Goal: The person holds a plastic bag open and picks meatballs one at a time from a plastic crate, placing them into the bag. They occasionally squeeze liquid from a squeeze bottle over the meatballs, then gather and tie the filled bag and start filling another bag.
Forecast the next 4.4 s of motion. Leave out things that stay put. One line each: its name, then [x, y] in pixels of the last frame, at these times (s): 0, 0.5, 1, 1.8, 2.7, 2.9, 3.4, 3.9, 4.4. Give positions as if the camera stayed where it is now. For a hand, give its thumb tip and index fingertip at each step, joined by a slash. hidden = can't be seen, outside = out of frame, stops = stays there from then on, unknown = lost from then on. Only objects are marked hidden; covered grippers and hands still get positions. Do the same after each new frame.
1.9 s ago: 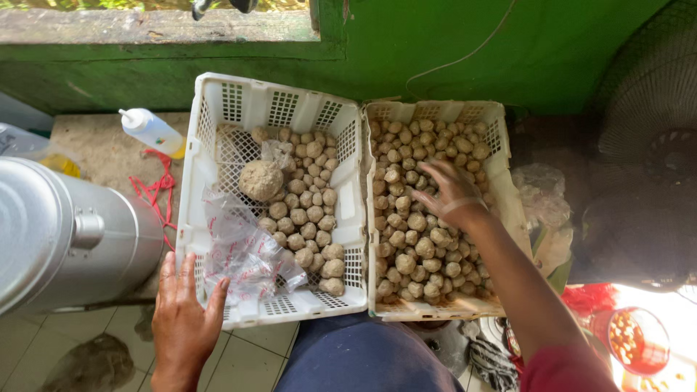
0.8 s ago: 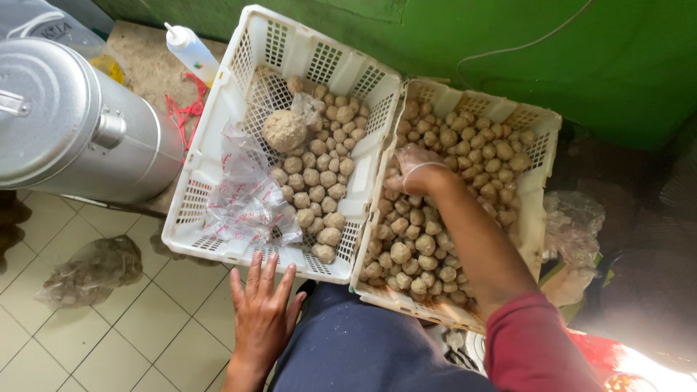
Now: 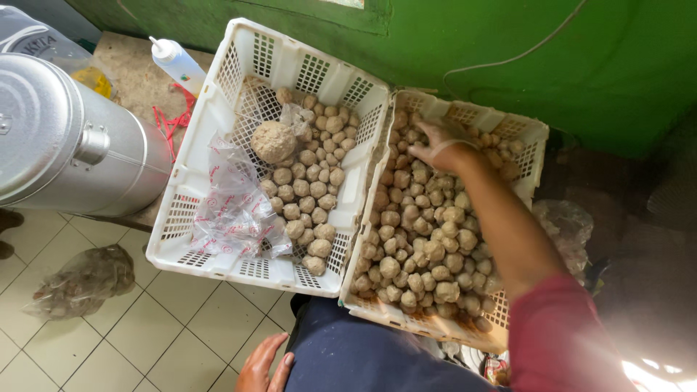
clear plastic bag with red print: [234, 207] [234, 207] [234, 207] [234, 207] [234, 207] [234, 207] [244, 196] [281, 210] [263, 236]
left hand: [293, 351]/[286, 330] [304, 369]/[305, 344] [302, 379]/[304, 343] [285, 303]/[284, 283] [322, 387]/[330, 349] [318, 356]/[318, 325] [272, 232]/[266, 223] [299, 212]/[302, 213] [296, 264]/[301, 250]
right hand: [402, 148]/[411, 113] [393, 219]/[404, 189] [432, 159]/[465, 132] [412, 244]/[416, 225] [439, 211]/[456, 177] [440, 239]/[469, 207] [418, 253]/[436, 232] [338, 245]/[346, 234] [317, 202]/[307, 184]

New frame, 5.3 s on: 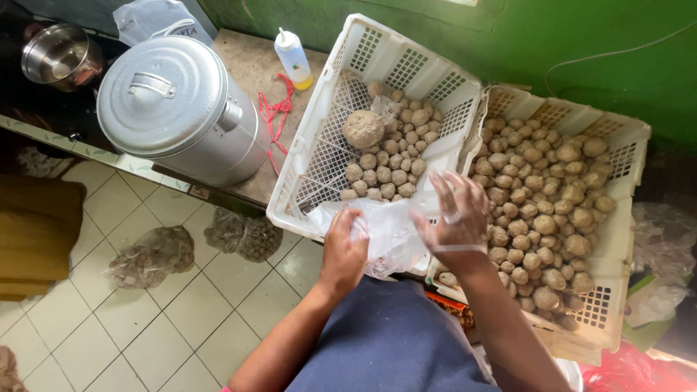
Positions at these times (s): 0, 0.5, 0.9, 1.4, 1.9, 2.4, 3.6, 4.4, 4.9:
clear plastic bag with red print: [381, 232] [378, 224] [359, 208] [374, 217] [379, 218] [384, 220] stops
left hand: [363, 230]/[361, 212] [349, 213]/[356, 197] [331, 207]/[335, 194] [369, 226]/[375, 223] [360, 215]/[370, 217] [366, 219]/[375, 223] [355, 219]/[366, 220] [355, 219]/[366, 217] [365, 220]/[375, 214]
right hand: [411, 216]/[433, 173] [419, 226]/[432, 201] [394, 236]/[377, 201] [399, 267]/[420, 234] [425, 279]/[439, 238] [436, 272]/[455, 254] [451, 213]/[463, 195] [452, 230]/[459, 211] [528, 291]/[528, 277]

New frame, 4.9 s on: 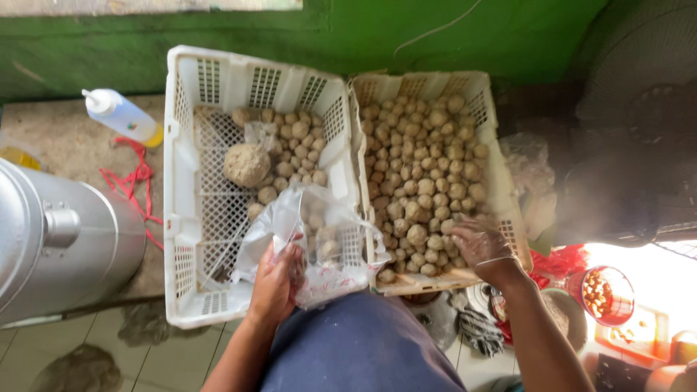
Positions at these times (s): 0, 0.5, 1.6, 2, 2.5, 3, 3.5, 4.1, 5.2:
clear plastic bag with red print: [313, 243] [318, 237] [298, 246] [294, 234] [308, 234] [311, 241] [313, 241] [306, 231] [312, 238]
left hand: [293, 248]/[299, 237] [306, 240]/[311, 232] [285, 255]/[286, 238] [295, 253]/[256, 223] [301, 254]/[291, 222] [304, 244]/[301, 229] [309, 248]/[307, 232] [313, 250]/[311, 233] [306, 250]/[304, 237]
right hand: [456, 241]/[451, 228] [459, 229]/[466, 216] [450, 203]/[456, 198] [406, 218]/[406, 216] [322, 248]/[315, 239] [348, 259]/[339, 250] [348, 258]/[341, 248] [341, 255]/[337, 249] [340, 267]/[336, 254]

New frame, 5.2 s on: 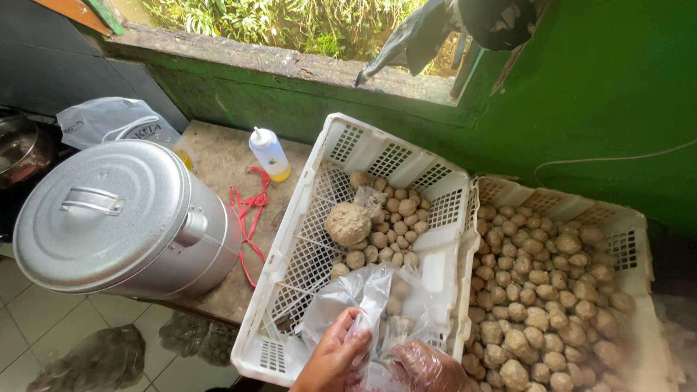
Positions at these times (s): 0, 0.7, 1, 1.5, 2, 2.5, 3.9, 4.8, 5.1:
clear plastic bag with red print: [376, 321] [370, 313] [369, 308] [364, 311] [357, 331] [359, 304] [360, 305] [369, 331] [369, 336]
small round meatball: hidden hidden hidden hidden hidden [362, 320] [359, 345] stops
left hand: [367, 333]/[369, 316] [352, 333]/[356, 310] [350, 324]/[354, 302] [350, 331]/[354, 310] [341, 345]/[336, 314] [335, 289]/[334, 271] [343, 303]/[346, 287] [330, 353]/[328, 327] [327, 358]/[329, 334]
right hand: [394, 367]/[394, 350] [400, 367]/[402, 355] [398, 360]/[401, 352] [392, 359]/[393, 350] [380, 348]/[382, 335] [394, 353]/[405, 326] [393, 343]/[383, 301] [508, 301]/[507, 285] [477, 307]/[476, 299]

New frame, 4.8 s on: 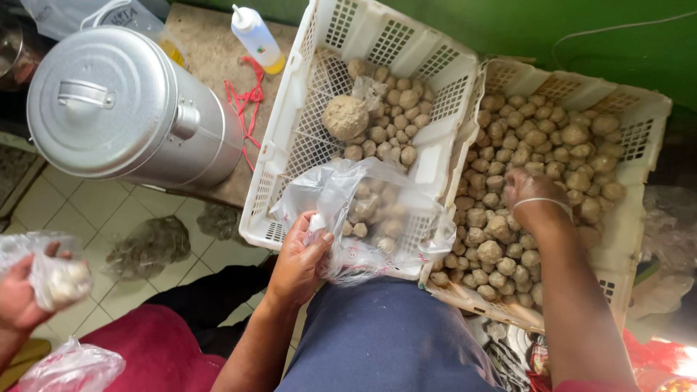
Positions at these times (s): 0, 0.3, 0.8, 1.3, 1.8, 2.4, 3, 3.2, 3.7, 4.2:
left hand: [330, 234]/[328, 214] [327, 238]/[330, 220] [323, 211]/[341, 204] [342, 224]/[356, 211] [338, 215]/[359, 201] [312, 229]/[333, 212] [325, 209]/[344, 199] [322, 207]/[349, 194] [348, 229]/[352, 192] [344, 230]/[352, 192]
right hand: [505, 194]/[508, 180] [471, 198]/[472, 192] [420, 250]/[417, 241] [494, 190]/[488, 181] [455, 217]/[447, 215] [402, 257]/[404, 210] [453, 240]/[451, 235] [482, 180]/[487, 172] [415, 220]/[413, 199] [479, 182]/[480, 173]

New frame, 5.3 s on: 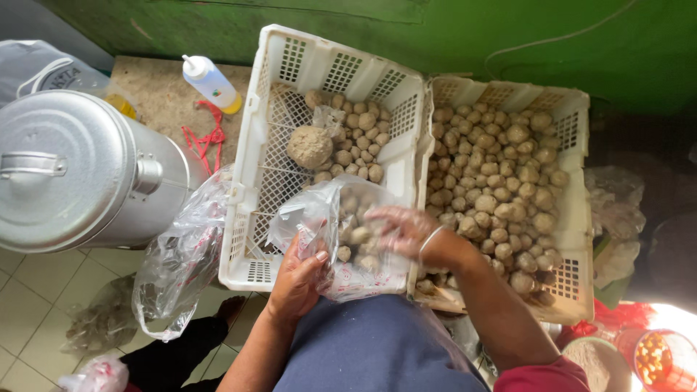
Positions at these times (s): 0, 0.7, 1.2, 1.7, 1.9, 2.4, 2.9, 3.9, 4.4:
left hand: [324, 257]/[322, 222] [319, 255]/[316, 221] [323, 260]/[320, 225] [324, 259]/[320, 223] [319, 263]/[313, 229] [322, 257]/[315, 223] [324, 252]/[317, 215] [316, 241]/[318, 218] [305, 228]/[318, 213]
right hand: [383, 230]/[373, 210] [375, 248]/[370, 232] [446, 150]/[443, 145] [389, 226]/[375, 210] [440, 151]/[436, 145] [445, 189]/[445, 184] [438, 179]/[437, 169] [417, 192]/[413, 185] [489, 180]/[484, 175]

